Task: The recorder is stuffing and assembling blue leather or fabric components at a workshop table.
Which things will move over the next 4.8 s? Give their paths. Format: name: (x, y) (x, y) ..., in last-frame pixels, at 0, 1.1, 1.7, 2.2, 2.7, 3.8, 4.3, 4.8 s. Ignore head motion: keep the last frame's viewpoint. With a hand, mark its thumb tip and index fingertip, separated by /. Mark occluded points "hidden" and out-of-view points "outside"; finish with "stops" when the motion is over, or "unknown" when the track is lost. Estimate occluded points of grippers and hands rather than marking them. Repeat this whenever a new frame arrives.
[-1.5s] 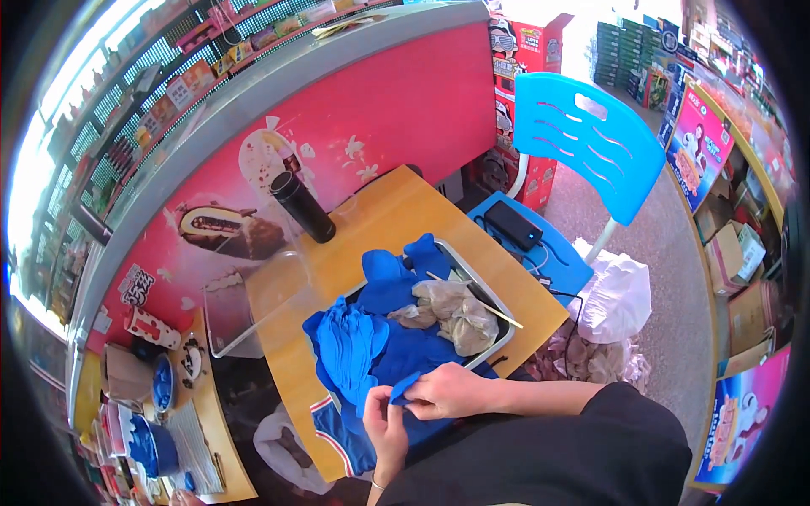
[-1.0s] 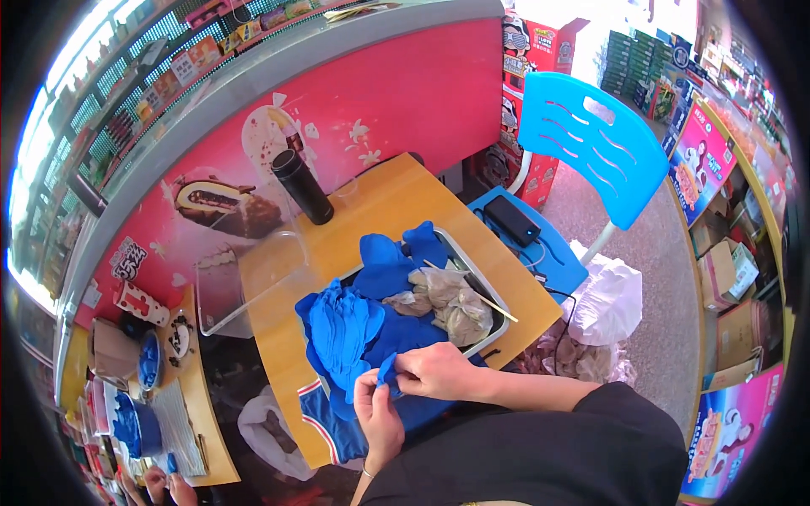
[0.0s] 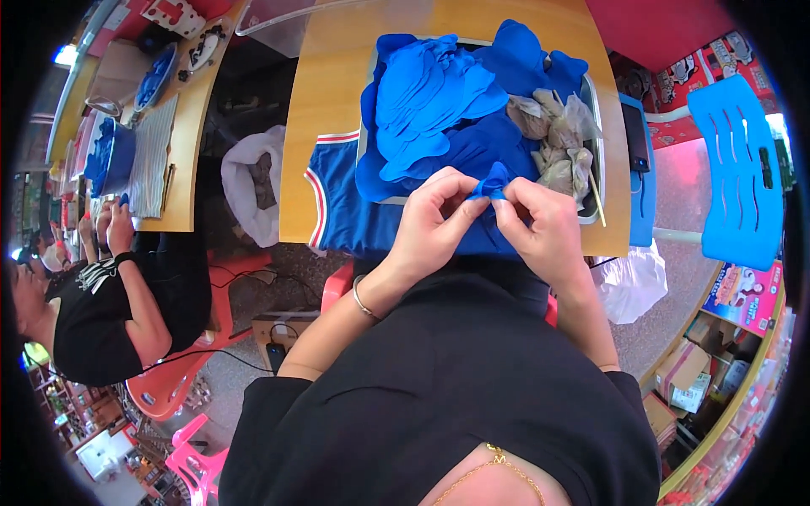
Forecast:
small blue fabric petal piece: (491, 185) (480, 195) (479, 202) (487, 193) (483, 199) (487, 188) (492, 181) (489, 188)
left hand: (489, 199)/(486, 195) (469, 194)/(477, 181) (473, 188)/(480, 198) (482, 202)/(479, 187) (486, 193)/(485, 198) (503, 207)/(487, 189) (497, 196)/(492, 187) (496, 201)/(492, 173)
right hand: (503, 200)/(518, 208) (497, 197)/(501, 193) (492, 200)/(497, 194) (502, 186)/(502, 180) (499, 192)/(497, 180) (509, 183)/(509, 171) (515, 179)/(517, 170) (512, 184)/(519, 175)

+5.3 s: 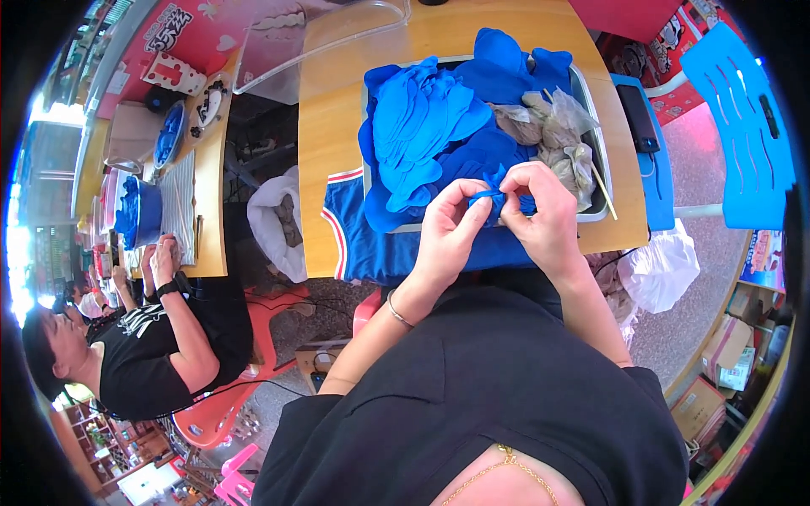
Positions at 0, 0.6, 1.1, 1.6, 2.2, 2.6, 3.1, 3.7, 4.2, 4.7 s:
left hand: (493, 199)/(490, 196) (495, 202)/(488, 196) (494, 207)/(482, 211) (487, 201)/(481, 199) (497, 227)/(476, 163) (458, 201)/(471, 162) (471, 195)/(473, 178) (468, 194)/(466, 184) (462, 197)/(462, 186) (464, 198)/(457, 184)
right hand: (513, 193)/(515, 183) (509, 198)/(513, 187) (509, 195)/(515, 185) (510, 199)/(515, 188) (505, 202)/(507, 194) (502, 209)/(506, 201) (505, 212)/(522, 196) (503, 214)/(524, 198) (502, 221)/(519, 211) (504, 219)/(510, 204)

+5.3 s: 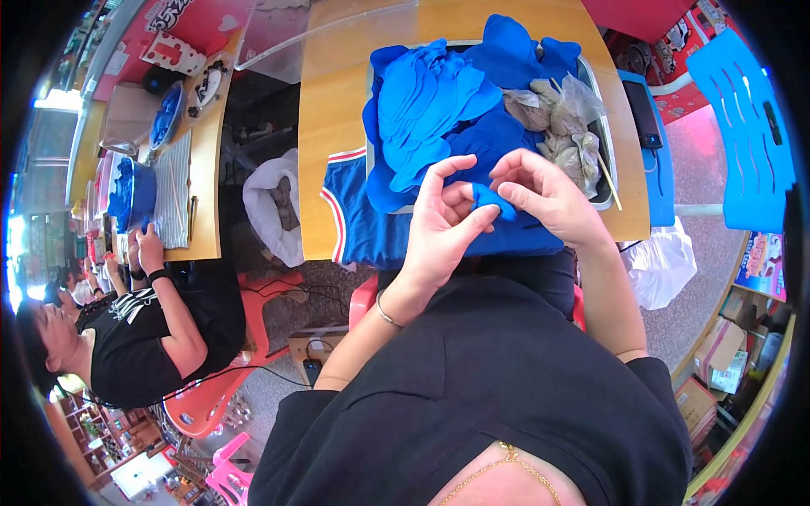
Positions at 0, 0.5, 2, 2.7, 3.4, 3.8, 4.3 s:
small blue fabric petal piece: (491, 200) (492, 214) (502, 213) (499, 212) (501, 217) (507, 209) (504, 208)
left hand: (498, 205)/(474, 158) (498, 217)/(486, 174) (506, 216)/(500, 170) (502, 219)/(491, 166) (492, 207)/(497, 166) (503, 211)/(500, 173) (501, 213)/(499, 173)
right hand: (505, 187)/(501, 178) (507, 207)/(503, 193) (518, 197)/(524, 188) (516, 200)/(522, 193) (514, 202)/(522, 190) stops

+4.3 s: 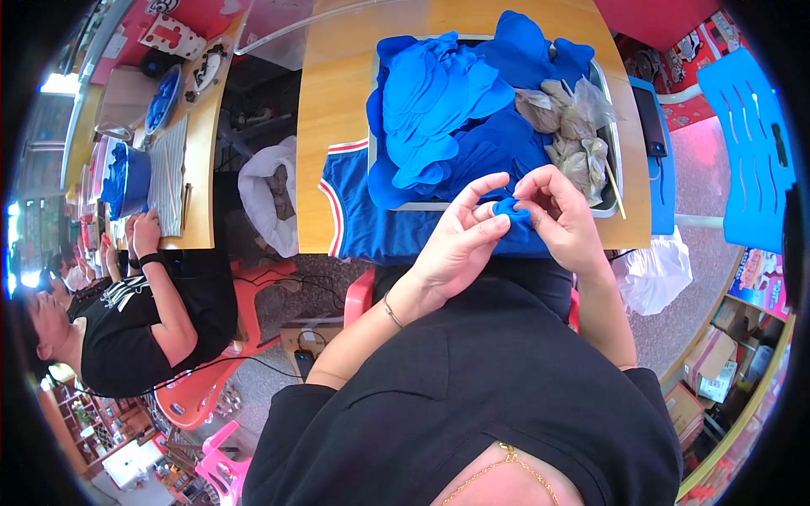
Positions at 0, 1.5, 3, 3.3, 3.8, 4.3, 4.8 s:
left hand: (508, 216)/(506, 174) (515, 226)/(517, 181) (503, 206)/(486, 206) (494, 194)/(487, 203) (495, 196)/(487, 197) (484, 188)/(484, 194) (492, 193)/(482, 188)
right hand: (525, 203)/(524, 191) (527, 209)/(532, 207) (515, 226)/(537, 210) (511, 223)/(534, 209) (515, 222)/(530, 207) (509, 216)/(524, 201) (525, 194)/(537, 192)

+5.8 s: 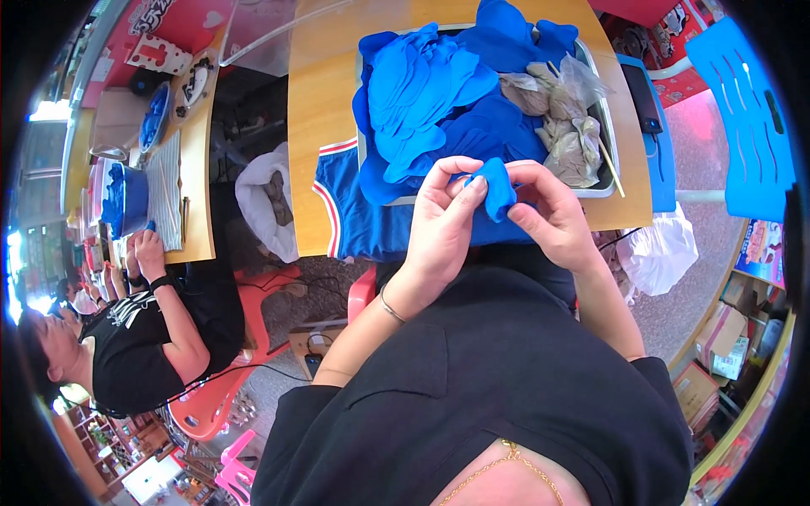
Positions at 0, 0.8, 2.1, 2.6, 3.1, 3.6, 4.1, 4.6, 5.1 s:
left hand: (479, 178)/(477, 159) (505, 193)/(475, 141) (493, 190)/(482, 157) (477, 182)/(468, 170) (481, 189)/(476, 144) (487, 188)/(472, 138) stops
right hand: (513, 201)/(507, 180) (515, 200)/(518, 193) (512, 198)/(528, 157) (512, 188)/(525, 161) (519, 180)/(510, 155) (520, 168)/(511, 163) (516, 174)/(508, 172) (523, 172)/(517, 168) (522, 181)/(519, 161)

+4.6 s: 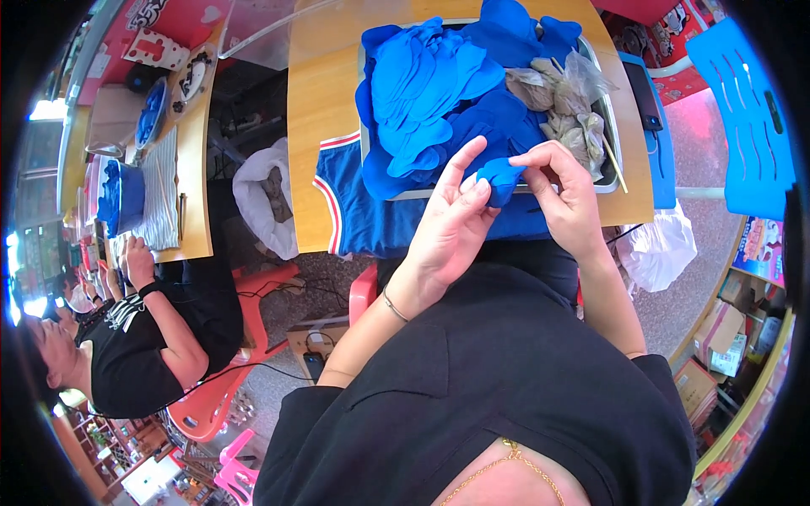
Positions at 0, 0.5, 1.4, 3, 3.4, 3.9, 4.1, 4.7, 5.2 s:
small blue fabric petal piece: (499, 178) (507, 174) (498, 164) (501, 171) (498, 154) (493, 170) (490, 170) (499, 168) (498, 163)
left hand: (487, 182)/(481, 137) (489, 181)/(476, 133) (485, 172)/(453, 144) (499, 183)/(478, 136) (497, 180)/(473, 136) (479, 169)/(463, 139) (475, 168)/(461, 142) (483, 169)/(474, 150) (499, 190)/(494, 174)
right hand: (530, 166)/(523, 162) (529, 175)/(527, 154) (516, 180)/(518, 175) unknown

